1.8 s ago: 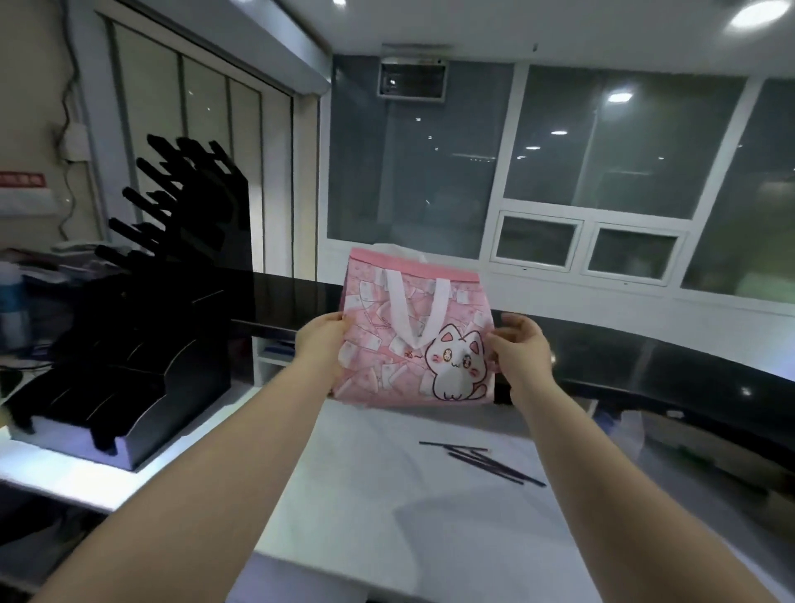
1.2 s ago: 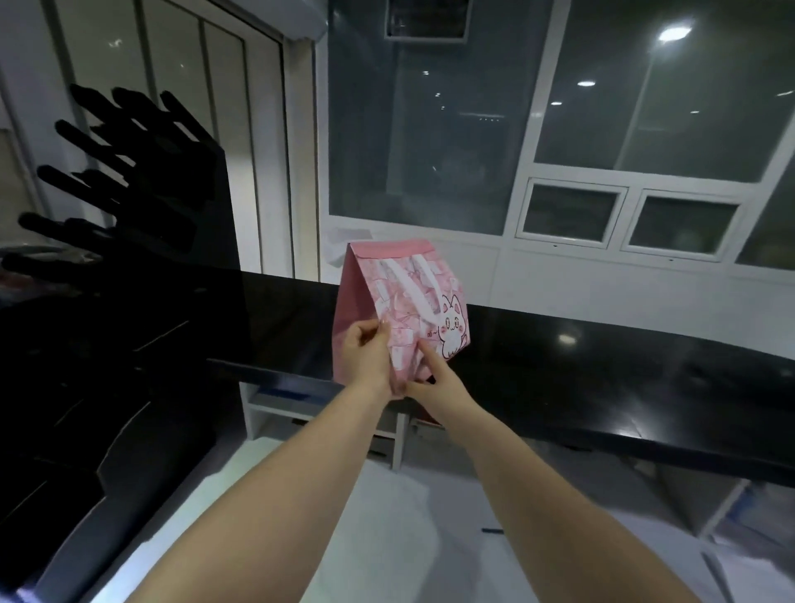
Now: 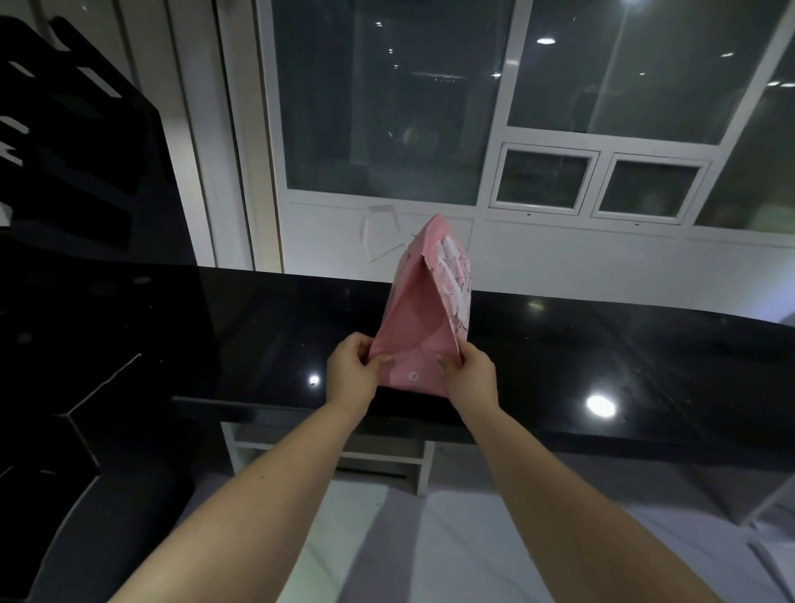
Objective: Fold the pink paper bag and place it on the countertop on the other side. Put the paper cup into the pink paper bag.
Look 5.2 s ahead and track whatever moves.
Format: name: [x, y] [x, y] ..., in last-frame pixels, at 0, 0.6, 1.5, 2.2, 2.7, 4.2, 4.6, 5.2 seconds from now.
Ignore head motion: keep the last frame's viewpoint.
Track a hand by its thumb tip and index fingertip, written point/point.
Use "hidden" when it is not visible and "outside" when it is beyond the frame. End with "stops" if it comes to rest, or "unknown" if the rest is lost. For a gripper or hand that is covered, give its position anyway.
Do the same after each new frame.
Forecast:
folded pink cat-print bag: [425, 311] [404, 313] hidden hidden hidden hidden hidden hidden
left hand: [390, 358]/[382, 354] [369, 363]/[360, 344] unknown

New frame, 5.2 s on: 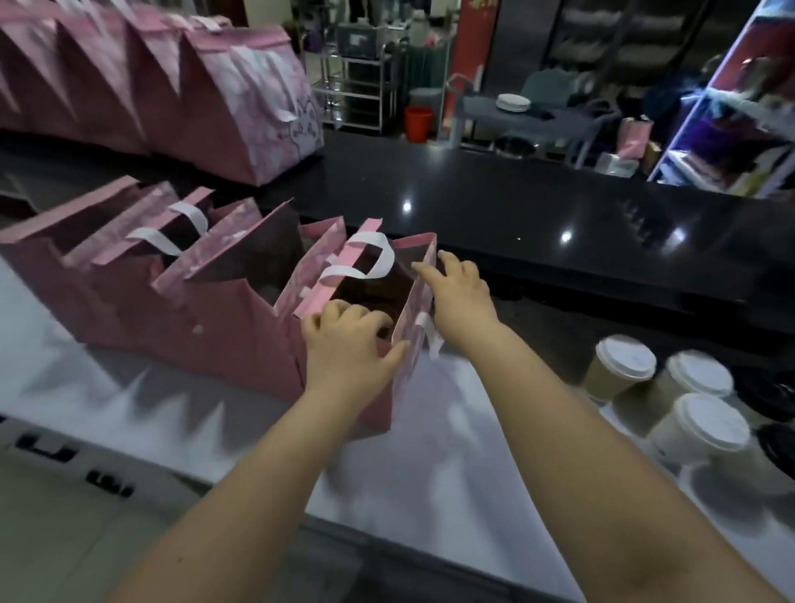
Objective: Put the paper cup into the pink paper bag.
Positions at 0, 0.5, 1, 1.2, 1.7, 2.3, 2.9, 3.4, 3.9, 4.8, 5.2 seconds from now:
open pink cat-print bag: [369, 321] [430, 346] [496, 374] [512, 375] [510, 367] [510, 367] [510, 367] [510, 367] [506, 376] [504, 387] [490, 382]
paper cup with white lid: [696, 430] [696, 430] [696, 430] [696, 430] [696, 430] [693, 421] [757, 367] [671, 275] [547, 261] [534, 366] [473, 356]
left hand: [406, 335]/[391, 329] [395, 354]/[407, 352] [439, 347]/[447, 336] [516, 366]/[522, 349] [715, 462]/[727, 440] [664, 418]/[664, 390] [708, 353]/[719, 324] [558, 301]/[556, 287] [490, 331]/[509, 274] [479, 396]/[516, 289] [472, 384]/[489, 280]
right hand: [443, 309]/[418, 262] [505, 356]/[499, 351] [536, 381]/[525, 357] [583, 386]/[581, 362] [793, 519]/[792, 484] [680, 430]/[705, 395] [746, 389]/[768, 328] [668, 285]/[691, 218] [533, 261]/[562, 200] [539, 364]/[533, 329] [474, 368]/[482, 336]

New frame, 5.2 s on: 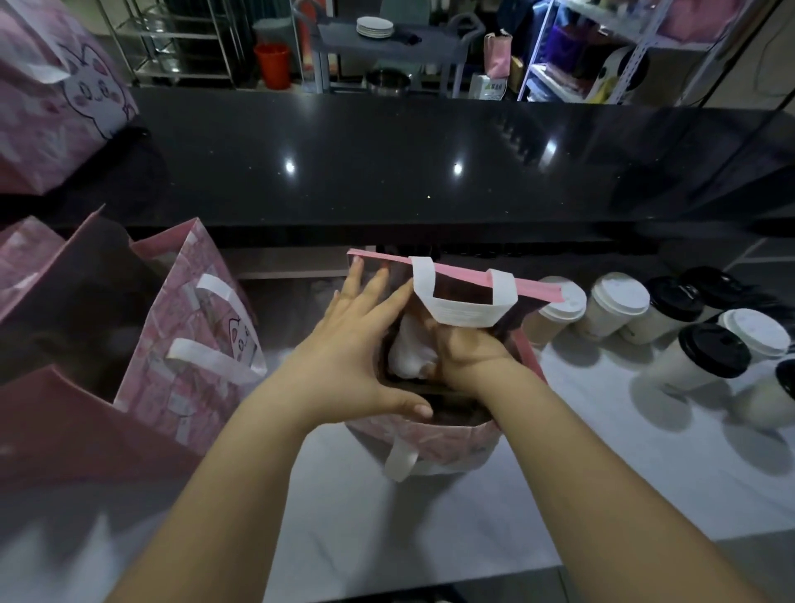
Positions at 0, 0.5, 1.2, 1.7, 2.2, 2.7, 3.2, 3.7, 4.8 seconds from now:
open pink cat-print bag: [441, 379] [433, 380] [426, 352] [426, 352] [426, 352] [426, 352] [426, 352] [426, 352] [443, 361]
paper cup with white lid: [412, 348] [419, 353] [427, 360] stops
paper cup with black lid: [698, 358] [698, 358] [698, 358] [698, 358] [698, 358] [688, 354] [670, 347] [665, 266] [488, 323]
left hand: [429, 412]/[415, 270] [416, 431]/[406, 296] [395, 328]/[393, 285] [596, 322]/[599, 289] [701, 391]/[703, 355] [679, 366]/[674, 341] [657, 308]/[655, 282] [598, 260]/[603, 218] [455, 358]/[461, 247]
right hand: [418, 366]/[417, 322] [384, 411]/[377, 332] [433, 358]/[402, 290] [646, 348]/[628, 317] [737, 422]/[738, 373] [697, 373]/[713, 319] [677, 373]/[678, 308] [653, 289]/[656, 217] [471, 351]/[473, 279]

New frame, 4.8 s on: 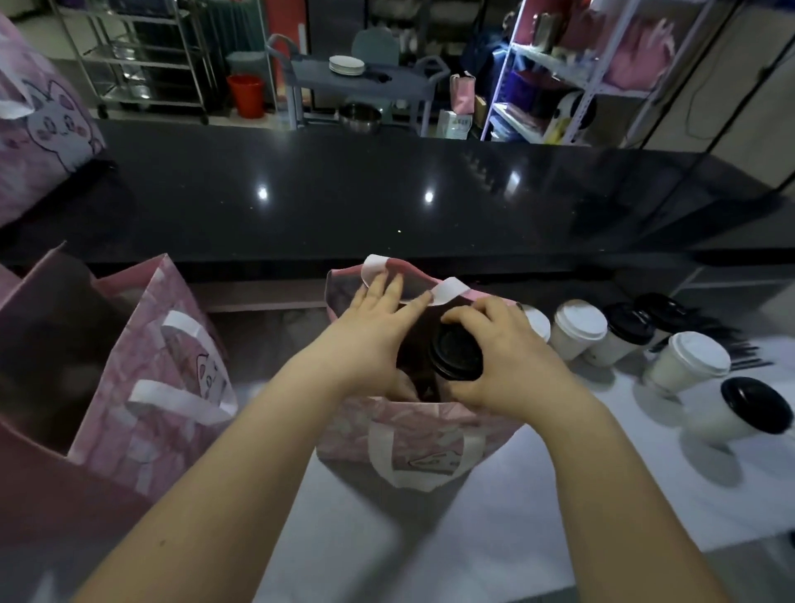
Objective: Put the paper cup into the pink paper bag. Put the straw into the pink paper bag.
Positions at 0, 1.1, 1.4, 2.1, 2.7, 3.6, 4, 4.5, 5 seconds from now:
open pink cat-print bag: [416, 392] [431, 399] [431, 402] [427, 380] stops
paper cup with black lid: [456, 357] [436, 396] [438, 402] hidden hidden hidden hidden hidden hidden
left hand: [426, 390]/[430, 282] [437, 450]/[434, 304] [437, 459]/[442, 322] [485, 365]/[485, 311] outside outside outside/[785, 368] [736, 353]/[715, 336] [728, 357]/[709, 338]
right hand: [441, 383]/[441, 313] [418, 420]/[426, 347] [419, 412]/[429, 351] [496, 363]/[486, 343] outside outside outside [749, 352]/[727, 336] [707, 341]/[699, 338]

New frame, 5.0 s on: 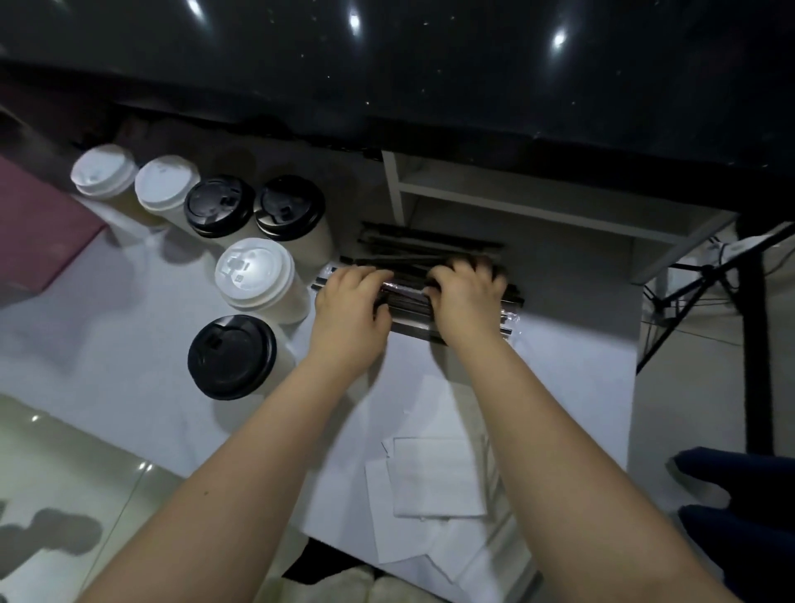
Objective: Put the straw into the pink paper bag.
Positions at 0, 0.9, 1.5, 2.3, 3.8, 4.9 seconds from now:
open pink cat-print bag: [37, 230] [37, 230] [37, 230] [37, 230] [44, 218] [69, 243]
wrapped black straw: [410, 291] [330, 224] outside outside hidden hidden
left hand: [380, 309]/[385, 276] [262, 268]/[262, 219] outside outside outside outside
right hand: [431, 288]/[434, 281] [343, 250]/[364, 243] outside outside outside outside

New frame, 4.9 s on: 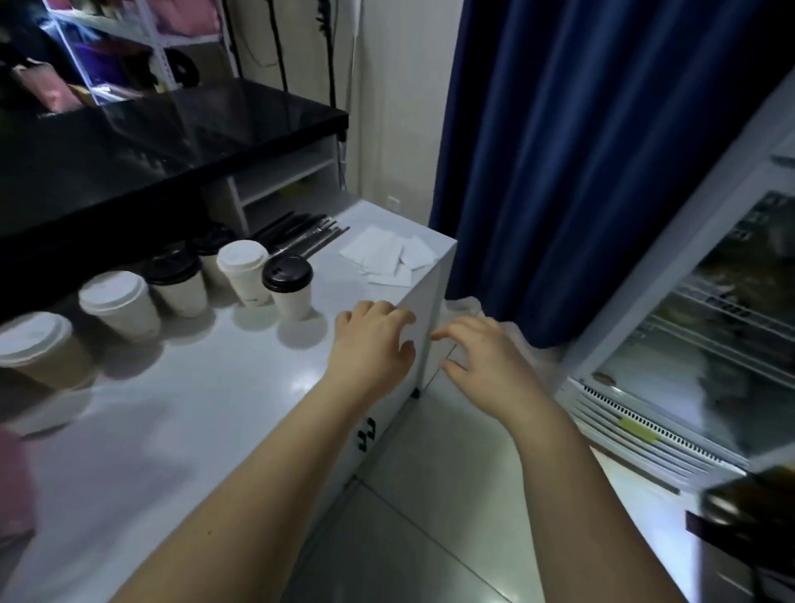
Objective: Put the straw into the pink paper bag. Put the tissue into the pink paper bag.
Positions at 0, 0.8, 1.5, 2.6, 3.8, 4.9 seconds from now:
white tissue: [374, 249] [374, 249] [380, 249] [382, 239] [378, 228] [275, 375]
left hand: [409, 338]/[412, 310] [402, 233]/[401, 222] [373, 247]/[361, 242] [383, 248]/[383, 240] [371, 225]/[371, 223] [286, 402]/[249, 409]
right hand: [443, 357]/[430, 332] [436, 233]/[427, 220] [386, 244]/[384, 242] [391, 242]/[372, 224] [382, 236]/[372, 224] [279, 357]/[276, 354]

